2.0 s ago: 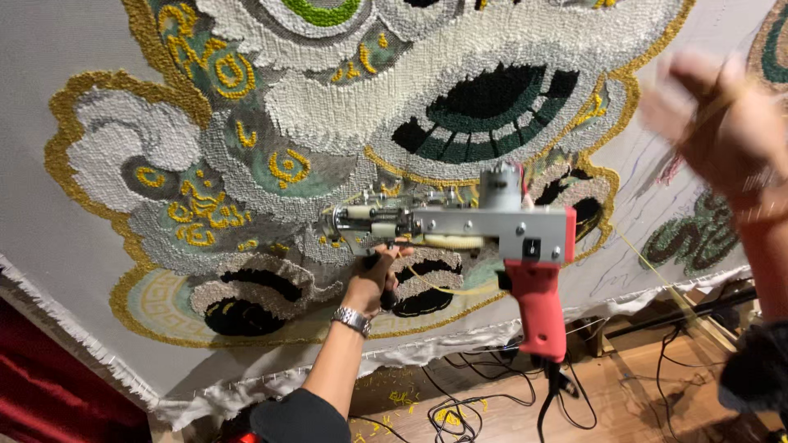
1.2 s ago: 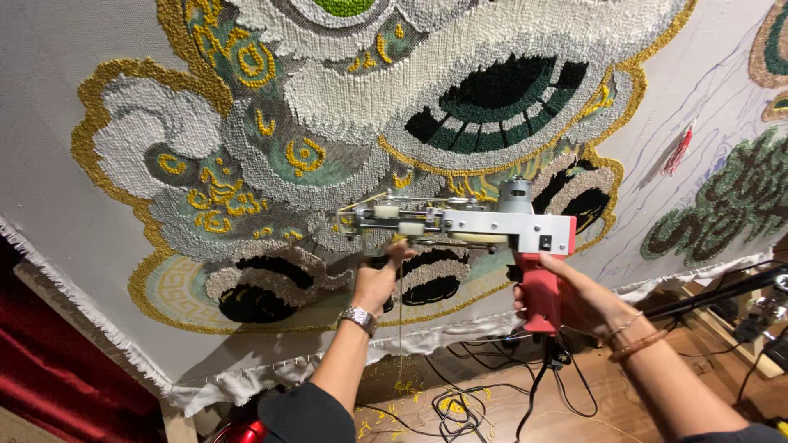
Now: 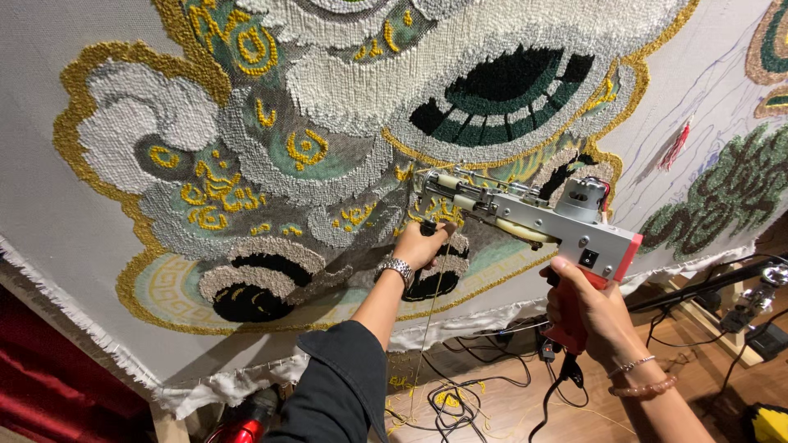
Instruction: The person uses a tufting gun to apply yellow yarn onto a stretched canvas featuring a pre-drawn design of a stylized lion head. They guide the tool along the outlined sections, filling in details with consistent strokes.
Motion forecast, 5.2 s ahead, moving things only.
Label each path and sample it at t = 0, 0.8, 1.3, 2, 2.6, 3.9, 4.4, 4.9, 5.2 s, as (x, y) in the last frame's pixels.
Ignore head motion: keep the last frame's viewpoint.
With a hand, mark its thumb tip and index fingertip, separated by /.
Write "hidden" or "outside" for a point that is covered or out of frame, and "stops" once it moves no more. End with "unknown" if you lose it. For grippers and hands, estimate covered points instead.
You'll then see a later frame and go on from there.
silver and red tufting gun: (548, 226) (501, 219) (502, 218) (508, 215) (574, 226) (538, 255) (485, 267) (473, 265) (475, 266)
yellow yarn strand: (436, 295) (425, 273) (424, 266) (425, 262) (452, 277) (440, 307) (398, 314) (392, 314) (391, 316)
left hand: (453, 227)/(447, 236) (429, 203)/(409, 221) (430, 200)/(412, 221) (433, 196)/(417, 219) (481, 216)/(485, 213) (454, 253)/(450, 263) (400, 273)/(403, 276) (392, 275)/(395, 278) (393, 273)/(398, 276)
right hand: (557, 261)/(548, 277) (489, 248)/(491, 266) (491, 250)/(491, 267) (497, 249)/(495, 265) (600, 271)/(563, 273) (563, 299)/(531, 301) (503, 305)/(485, 312) (490, 304)/(470, 307) (490, 304)/(468, 306)

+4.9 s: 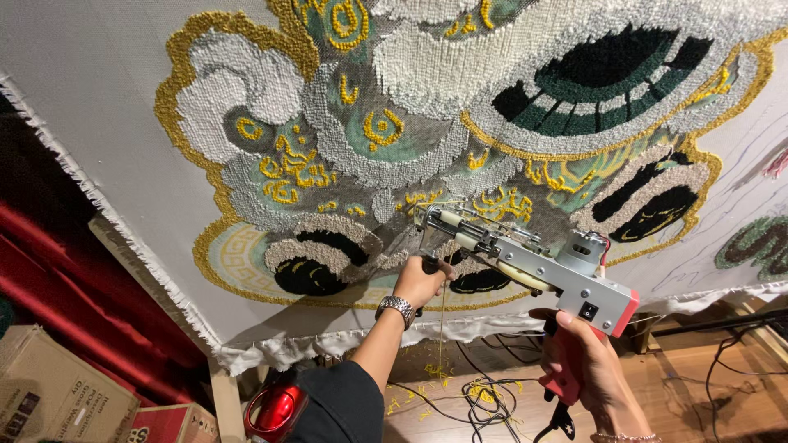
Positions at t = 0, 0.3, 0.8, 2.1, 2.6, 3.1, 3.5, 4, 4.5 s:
silver and red tufting gun: (542, 271) (544, 272) (544, 268) (550, 268) (551, 268) (545, 263) (512, 250) (484, 243) (486, 244)
yellow yarn strand: (443, 314) (443, 315) (443, 313) (442, 314) (443, 314) (441, 313) (434, 302) (424, 288) (425, 284)
left hand: (446, 273)/(449, 276) (448, 270)/(452, 274) (451, 264)/(451, 270) (451, 267)/(451, 273) (453, 267)/(452, 276) (451, 262)/(451, 271) (447, 244)/(440, 248) (431, 220)/(419, 235) (426, 217)/(411, 238)
right hand: (563, 317)/(535, 316) (563, 316)/(534, 315) (561, 313)/(533, 312) (568, 310)/(539, 310) (567, 312)/(538, 312) (560, 307)/(533, 307) (519, 296)/(526, 312) (483, 287)/(492, 290) (480, 285)/(486, 306)

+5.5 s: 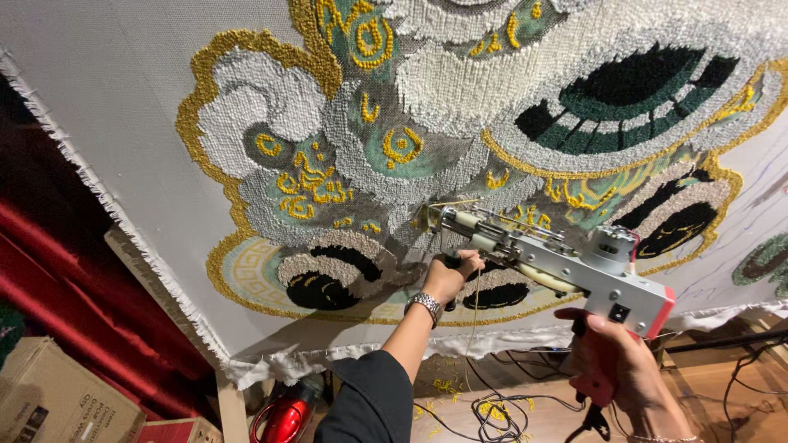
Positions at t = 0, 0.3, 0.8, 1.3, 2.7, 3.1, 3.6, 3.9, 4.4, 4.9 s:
silver and red tufting gun: (569, 273) (585, 273) (586, 271) (577, 276) (529, 263) (492, 261) (498, 261) (498, 259) (501, 255) (514, 258)
yellow yarn strand: (474, 314) (479, 315) (472, 312) (471, 320) (453, 313) (437, 298) stops
left hand: (478, 257)/(479, 252) (490, 262)/(486, 265) (485, 252)/(482, 256) (482, 273)/(478, 277) (463, 256)/(456, 265) (443, 237)/(427, 256) (439, 234)/(425, 255) (438, 232)/(424, 251) (436, 228)/(421, 248) (444, 233)/(436, 247)
right hand: (595, 320)/(562, 316) (615, 326)/(574, 321) (614, 323)/(571, 314) (609, 330)/(568, 325) (543, 309)/(546, 328) (494, 306)/(506, 293) (496, 299)/(500, 320) (497, 296)/(495, 312) (499, 295)/(495, 310) (519, 302)/(516, 314)

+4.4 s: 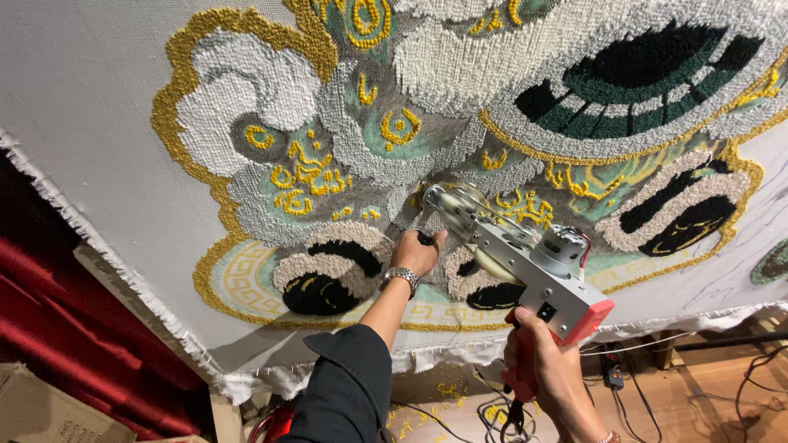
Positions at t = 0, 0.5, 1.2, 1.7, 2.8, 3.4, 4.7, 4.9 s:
silver and red tufting gun: (522, 266) (536, 269) (612, 288) (602, 293) (560, 272) (513, 265) (576, 269) (592, 275)
yellow yarn strand: (449, 305) (451, 309) (504, 325) (494, 332) (466, 322) (450, 305) (476, 311) (486, 318)
left hand: (448, 235)/(432, 257) (456, 240)/(447, 255) (510, 269)/(508, 268) (505, 272)/(500, 279) (475, 262)/(472, 269) (453, 238)/(449, 239) (476, 261)/(479, 248) (491, 265)/(493, 255)
right hand: (524, 314)/(519, 330) (545, 320)/(541, 333) (654, 352)/(600, 340) (639, 353)/(589, 342) (581, 323)/(553, 327) (513, 315)/(520, 334) (619, 322)/(566, 328) (638, 333)/(585, 337)

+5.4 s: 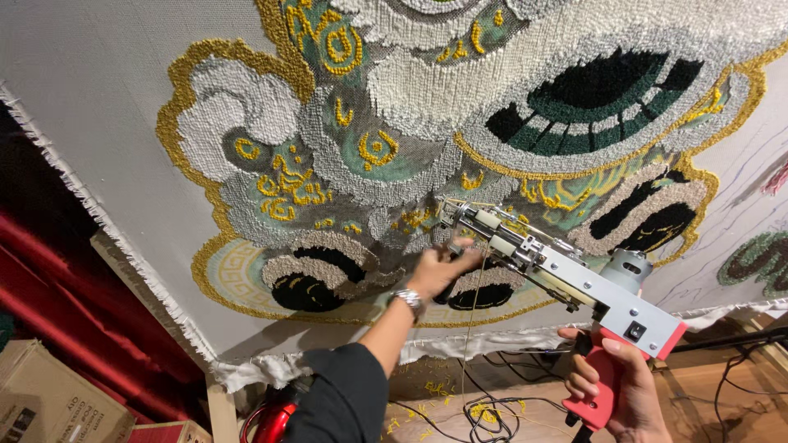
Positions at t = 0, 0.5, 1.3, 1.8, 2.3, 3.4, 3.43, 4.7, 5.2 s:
silver and red tufting gun: (581, 279) (578, 292) (568, 288) (554, 286) (544, 278) (494, 273) (494, 273) (530, 266) (592, 277)
yellow yarn strand: (474, 311) (484, 319) (471, 323) (462, 327) (456, 322) (438, 306) (438, 306) (468, 305) (488, 313)
left hand: (463, 250)/(464, 253) (418, 219)/(422, 224) (489, 283)/(476, 265) (473, 274)/(473, 279) (465, 274)/(463, 279) (439, 245)/(429, 264) (439, 244)/(429, 264) (468, 248)/(464, 247) (500, 262)/(497, 263)
right hand: (609, 343)/(563, 334) (609, 356)/(567, 346) (596, 350)/(554, 340) (576, 342)/(540, 334) (560, 332)/(528, 326) (484, 320)/(482, 327) (484, 319)/(481, 326) (536, 319)/(537, 327) (615, 338)/(582, 327)

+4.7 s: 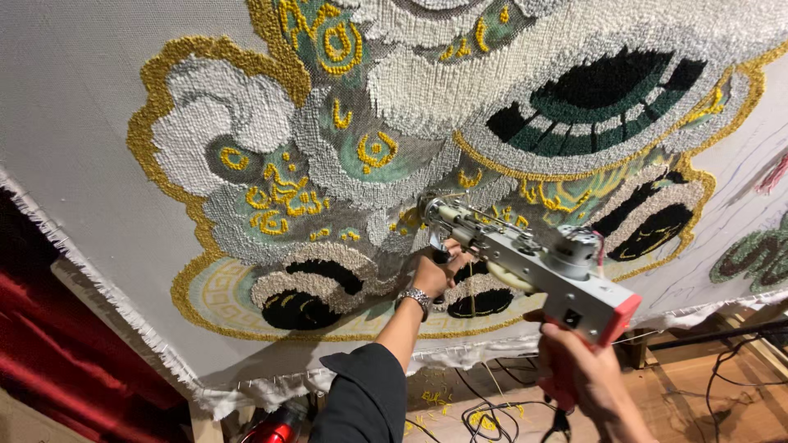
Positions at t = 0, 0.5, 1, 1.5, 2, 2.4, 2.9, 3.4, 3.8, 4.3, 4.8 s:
silver and red tufting gun: (536, 272) (601, 281) (583, 287) (583, 284) (581, 286) (572, 279) (526, 269) (529, 260) (529, 260) (519, 266) (521, 265)
yellow yarn strand: (470, 314) (494, 321) (487, 334) (480, 333) (480, 335) (470, 330) (457, 320) (445, 316) (441, 319) (464, 314) (438, 306)
left hand: (468, 255)/(463, 254) (503, 268)/(499, 269) (492, 279)/(488, 278) (491, 277)/(482, 282) (488, 278)/(477, 288) (480, 271)/(472, 280) (461, 257)/(457, 260) (449, 265)/(443, 268) (443, 272)/(428, 272) (443, 252)/(426, 271) (442, 245)/(431, 266)
right hand: (550, 328)/(550, 336) (633, 344)/(595, 333) (619, 350)/(576, 345) (619, 344)/(574, 342) (618, 346)/(574, 345) (601, 336)/(560, 337) (535, 323)/(537, 340) (541, 310)/(513, 315) (540, 310)/(510, 315) (524, 313)/(503, 322) (522, 315)/(505, 324)

